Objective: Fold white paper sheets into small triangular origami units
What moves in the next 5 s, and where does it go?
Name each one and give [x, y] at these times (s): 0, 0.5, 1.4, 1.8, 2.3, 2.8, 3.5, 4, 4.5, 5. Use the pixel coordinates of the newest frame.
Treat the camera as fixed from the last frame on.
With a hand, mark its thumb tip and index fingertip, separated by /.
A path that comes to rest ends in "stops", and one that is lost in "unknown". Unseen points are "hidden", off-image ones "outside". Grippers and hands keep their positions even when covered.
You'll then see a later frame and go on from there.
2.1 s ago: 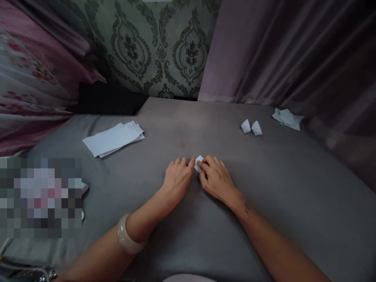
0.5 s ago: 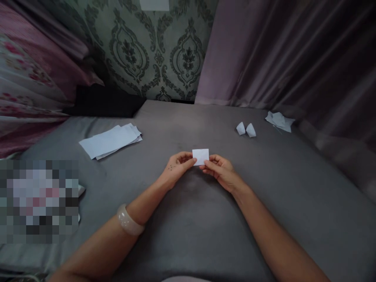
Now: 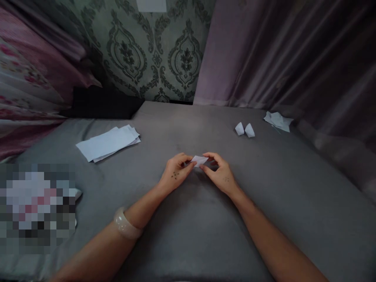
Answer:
left hand: [196, 162]/[197, 162] [196, 169]/[195, 168] [191, 163]/[191, 167] [191, 163]/[189, 167] [191, 164]/[188, 167] [191, 164]/[188, 167] [193, 162]/[191, 166] [192, 161]/[189, 166] [192, 161]/[187, 166] [193, 161]/[192, 160]
right hand: [201, 165]/[203, 156] [204, 166]/[199, 167] [201, 162]/[200, 166] [200, 162]/[202, 167] [201, 162]/[202, 167] [200, 163]/[200, 164] [199, 162]/[199, 167] [198, 161]/[202, 167] stops

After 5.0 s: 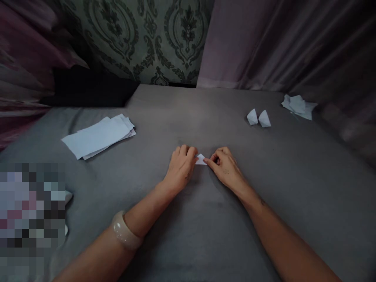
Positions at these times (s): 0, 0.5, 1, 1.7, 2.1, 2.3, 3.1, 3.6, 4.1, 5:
small folded white paper: [200, 160] [203, 162] [197, 160] [200, 161] [200, 161] [202, 161] [216, 164] [209, 157] [209, 159] [217, 178]
left hand: [197, 158]/[196, 156] [200, 159]/[202, 160] [188, 158]/[188, 160] [189, 162]/[188, 162] [191, 158]/[191, 158] [199, 162]/[196, 158] [217, 172]/[212, 172] [208, 164]/[205, 161] [208, 164]/[206, 159] [213, 176]/[207, 182]
right hand: [205, 159]/[210, 162] [211, 162]/[203, 160] [202, 171]/[195, 164] [209, 171]/[203, 166] [211, 170]/[206, 169] [211, 172]/[206, 171] [218, 166]/[213, 165] [221, 168]/[214, 159] [220, 169]/[213, 166] [222, 180]/[213, 184]

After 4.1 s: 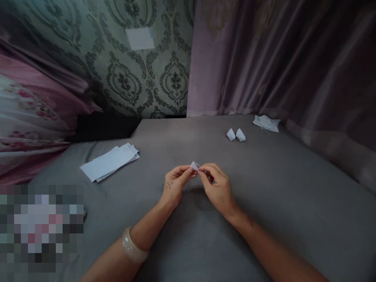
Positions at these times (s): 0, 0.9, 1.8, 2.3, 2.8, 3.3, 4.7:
small folded white paper: [194, 166] [200, 178] [199, 179] [197, 176] [196, 174] [195, 181] [195, 176]
left hand: [194, 169]/[193, 167] [197, 176]/[195, 183] [198, 178]/[196, 179] [198, 176]/[192, 175] [197, 174]/[197, 173] [197, 174]/[195, 176] [196, 169]/[193, 173]
right hand: [202, 172]/[197, 170] [203, 178]/[199, 184] [199, 175]/[199, 179] [197, 174]/[201, 174] [197, 173]/[199, 170] [194, 176]/[195, 181] [189, 181]/[193, 185]

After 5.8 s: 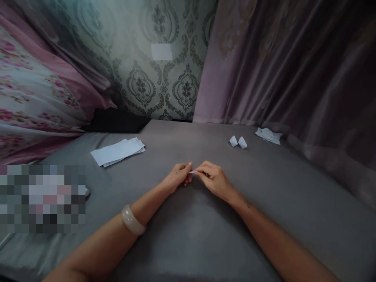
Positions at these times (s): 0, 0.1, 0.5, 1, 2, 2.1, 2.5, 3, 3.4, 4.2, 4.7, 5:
small folded white paper: [193, 172] [196, 171] [201, 172] [201, 173] [200, 175] [200, 175] [201, 177] [200, 172] [201, 169] [200, 171] [202, 169] [203, 169]
left hand: [194, 163]/[193, 172] [193, 162]/[193, 168] [202, 173]/[201, 170] [204, 174]/[202, 173] [199, 177]/[202, 177] [198, 176]/[201, 177] [196, 176]/[202, 177] [196, 175]/[197, 176] [193, 170]/[193, 171] [198, 174]/[199, 175] [200, 169]/[196, 168] [200, 167]/[195, 167]
right hand: [196, 172]/[193, 173] [198, 170]/[196, 170] [202, 173]/[200, 171] [203, 174]/[201, 174] [204, 174]/[199, 173] [204, 174]/[199, 173] [204, 173]/[199, 174] [208, 171]/[203, 172] [212, 171]/[210, 171] [203, 176]/[201, 176] [204, 172]/[203, 174] [204, 171]/[207, 176]

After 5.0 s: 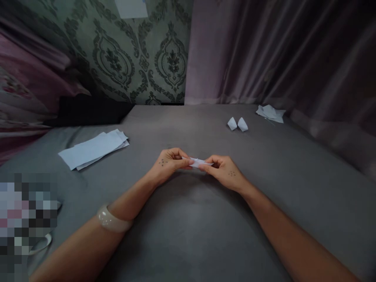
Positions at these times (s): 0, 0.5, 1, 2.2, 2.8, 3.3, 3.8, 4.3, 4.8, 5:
small folded white paper: [199, 163] [199, 165] [195, 165] [188, 160] [184, 162] [197, 160] [193, 163] [196, 166] [195, 169] [194, 169]
left hand: [195, 162]/[188, 161] [195, 163]/[188, 163] [197, 159]/[192, 149] [188, 150]/[186, 159] [181, 147]/[179, 160] [198, 158]/[192, 154] [191, 156]/[189, 154] [196, 165]/[198, 163] [194, 165]/[193, 169] [192, 168]/[192, 170]
right hand: [200, 166]/[203, 170] [200, 167]/[204, 171] [197, 171]/[197, 176] [185, 169]/[187, 177] [181, 172]/[181, 180] [199, 172]/[195, 176] [195, 167]/[191, 169] [198, 165]/[198, 176] stops

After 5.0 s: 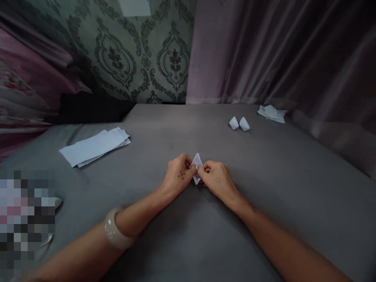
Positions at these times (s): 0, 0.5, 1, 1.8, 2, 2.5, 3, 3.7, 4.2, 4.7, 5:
small folded white paper: [197, 168] [197, 172] [198, 173] [195, 160] [194, 159] [197, 163] [195, 165] [195, 164] [193, 163] [191, 161] [192, 159]
left hand: [195, 166]/[194, 168] [194, 173]/[196, 170] [195, 172]/[196, 172] [188, 157]/[191, 157] [188, 156]/[192, 154] [191, 160]/[195, 158] [190, 164]/[194, 162] [192, 165]/[194, 161] [194, 167]/[195, 163] [190, 163]/[191, 160] [192, 162]/[192, 158]
right hand: [200, 166]/[201, 176] [200, 167]/[197, 163] [198, 162]/[196, 164] [202, 158]/[200, 159] [199, 165]/[195, 167] [202, 164]/[199, 169] [202, 167]/[200, 176] [202, 169]/[199, 173] [200, 170]/[197, 172] [204, 159]/[201, 160] [200, 171]/[194, 171]

